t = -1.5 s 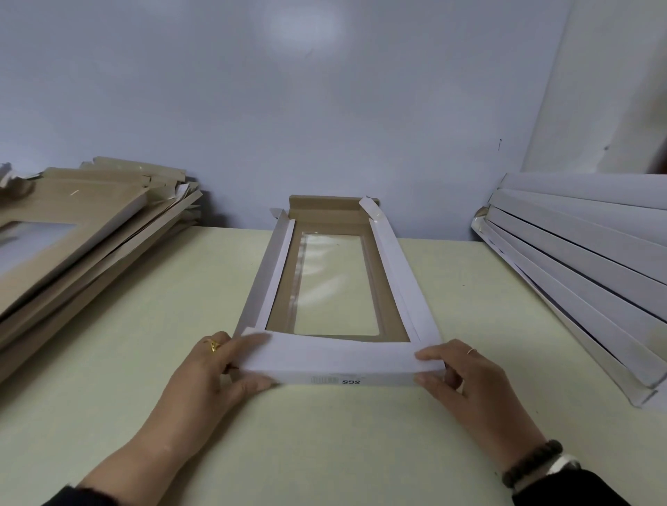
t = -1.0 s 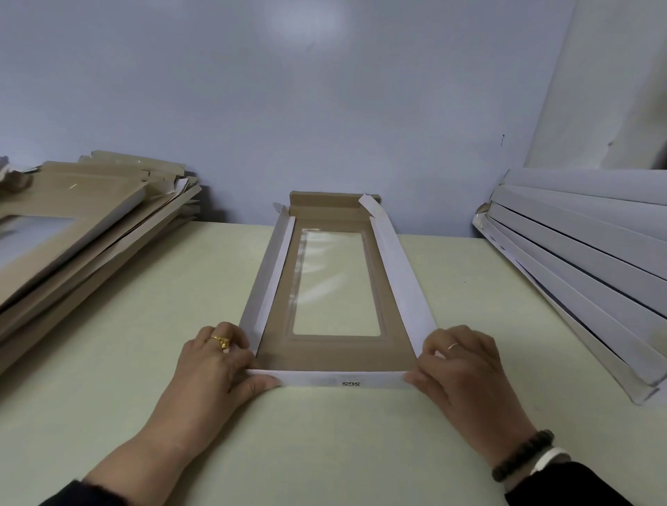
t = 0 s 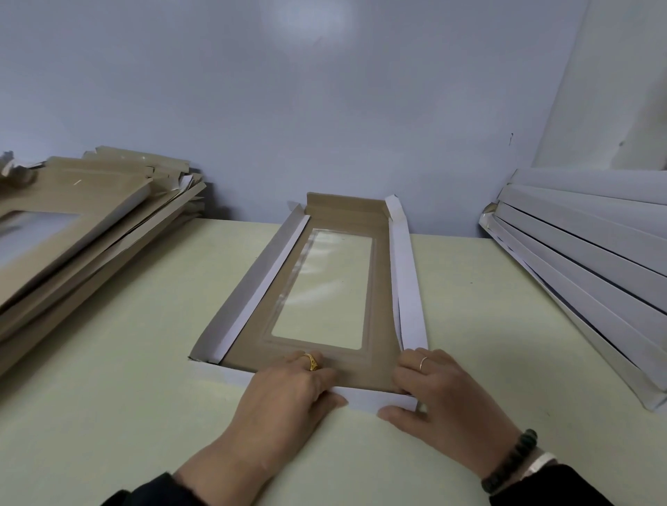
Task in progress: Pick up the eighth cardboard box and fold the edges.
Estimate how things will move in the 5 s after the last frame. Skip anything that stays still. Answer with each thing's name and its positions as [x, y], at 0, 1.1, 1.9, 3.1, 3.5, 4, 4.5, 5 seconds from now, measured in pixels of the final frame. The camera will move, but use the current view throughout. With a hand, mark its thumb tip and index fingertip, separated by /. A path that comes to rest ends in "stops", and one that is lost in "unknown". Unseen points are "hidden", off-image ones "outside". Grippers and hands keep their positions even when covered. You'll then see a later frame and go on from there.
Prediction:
white folded cardboard box with window: [326, 295] [340, 286] [337, 293] [376, 302] [361, 299] [355, 306] [355, 299] [351, 301]
left hand: [341, 413]/[320, 415] [286, 363]/[250, 380] [217, 352]/[227, 347] [173, 348]/[208, 338] [327, 405]/[364, 352] [274, 348]/[288, 358] [290, 330]/[317, 327] [325, 420]/[327, 354]
right hand: [386, 410]/[413, 401] [419, 383]/[433, 387] [434, 404]/[389, 382] [537, 369]/[519, 372] [376, 418]/[385, 400] [442, 456]/[411, 399] [399, 383]/[374, 400] [385, 450]/[366, 381]

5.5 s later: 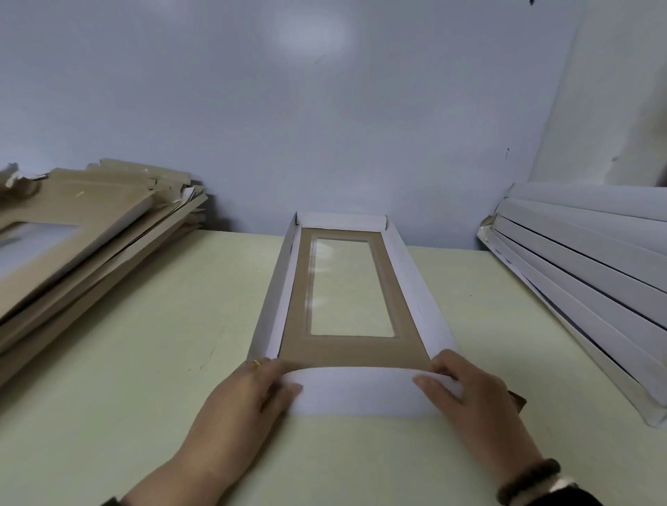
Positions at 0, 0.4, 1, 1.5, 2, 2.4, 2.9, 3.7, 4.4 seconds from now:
left hand: [302, 374]/[315, 376] [313, 407]/[348, 409] [324, 375]/[324, 374] [343, 367]/[333, 321] [329, 364]/[324, 346] [330, 384]/[330, 357] [225, 367]/[264, 361] [258, 360]/[294, 379] [251, 363]/[295, 353]
right hand: [412, 376]/[436, 390] [383, 429]/[373, 391] [397, 385]/[393, 374] [385, 373]/[376, 356] [395, 367]/[393, 346] [370, 391]/[389, 378] [401, 375]/[404, 395] [454, 363]/[439, 368] [478, 382]/[461, 382]

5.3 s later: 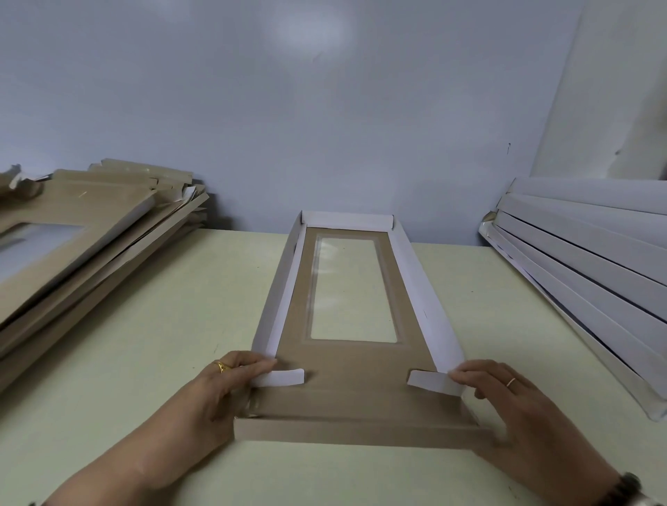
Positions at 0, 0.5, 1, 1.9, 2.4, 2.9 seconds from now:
white folded cardboard box with window: [353, 311] [353, 302] [352, 301] [337, 310] stops
left hand: [228, 403]/[286, 364] [271, 372]/[284, 382] [280, 371]/[286, 330] [342, 408]/[321, 418] stops
right hand: [471, 442]/[448, 384] [444, 377]/[450, 382] [439, 388]/[430, 364] [389, 406]/[391, 388] [405, 416]/[416, 412] [401, 421]/[427, 412]

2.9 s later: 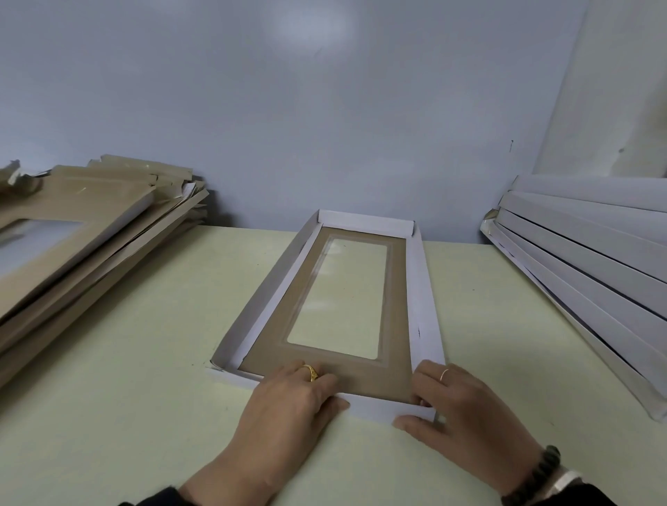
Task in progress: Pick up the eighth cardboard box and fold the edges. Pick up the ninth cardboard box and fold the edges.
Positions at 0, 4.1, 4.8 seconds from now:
white folded cardboard box with window: [339, 311] [603, 163] [603, 163]
brown cardboard box blank with window: [47, 236] [249, 345] [403, 309]
brown cardboard box blank with window: hidden [81, 229] [93, 254]
left hand: [343, 411]/[323, 419] [242, 428]/[252, 457] [168, 380]/[167, 341]
right hand: [401, 421]/[427, 412] [396, 367]/[358, 343] [427, 394]/[408, 368]

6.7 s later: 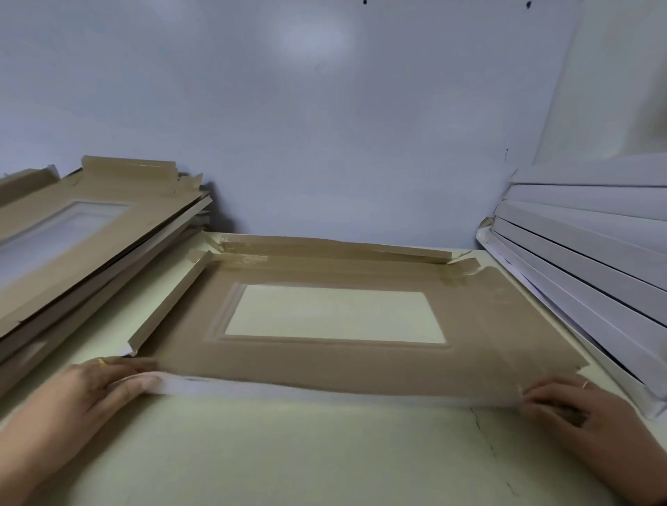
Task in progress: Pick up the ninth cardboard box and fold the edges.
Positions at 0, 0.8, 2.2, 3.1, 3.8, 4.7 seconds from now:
brown cardboard box blank with window: [349, 318] [340, 312] [346, 320] [344, 321] [346, 320] [335, 327]
left hand: [145, 383]/[162, 374] [325, 380]/[340, 343] [172, 349]/[147, 371] [331, 366]/[336, 328] [173, 342]/[159, 322] [317, 375]/[314, 389]
right hand: [520, 412]/[515, 414] [343, 417]/[324, 388] [487, 367]/[519, 384] [365, 380]/[334, 348] [496, 359]/[495, 330] [442, 373]/[415, 371]

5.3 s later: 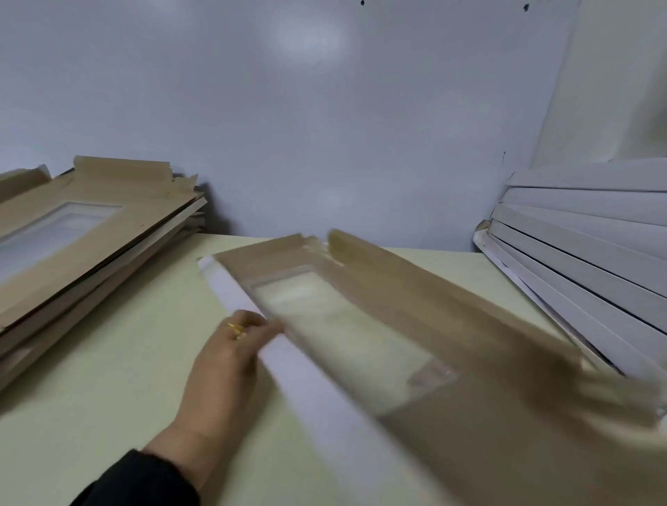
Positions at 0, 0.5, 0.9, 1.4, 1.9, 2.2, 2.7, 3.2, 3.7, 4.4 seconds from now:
brown cardboard box blank with window: [370, 355] [262, 401] [287, 328] [317, 314] [319, 316] [319, 314] [319, 319] [319, 319] [319, 320] [320, 326]

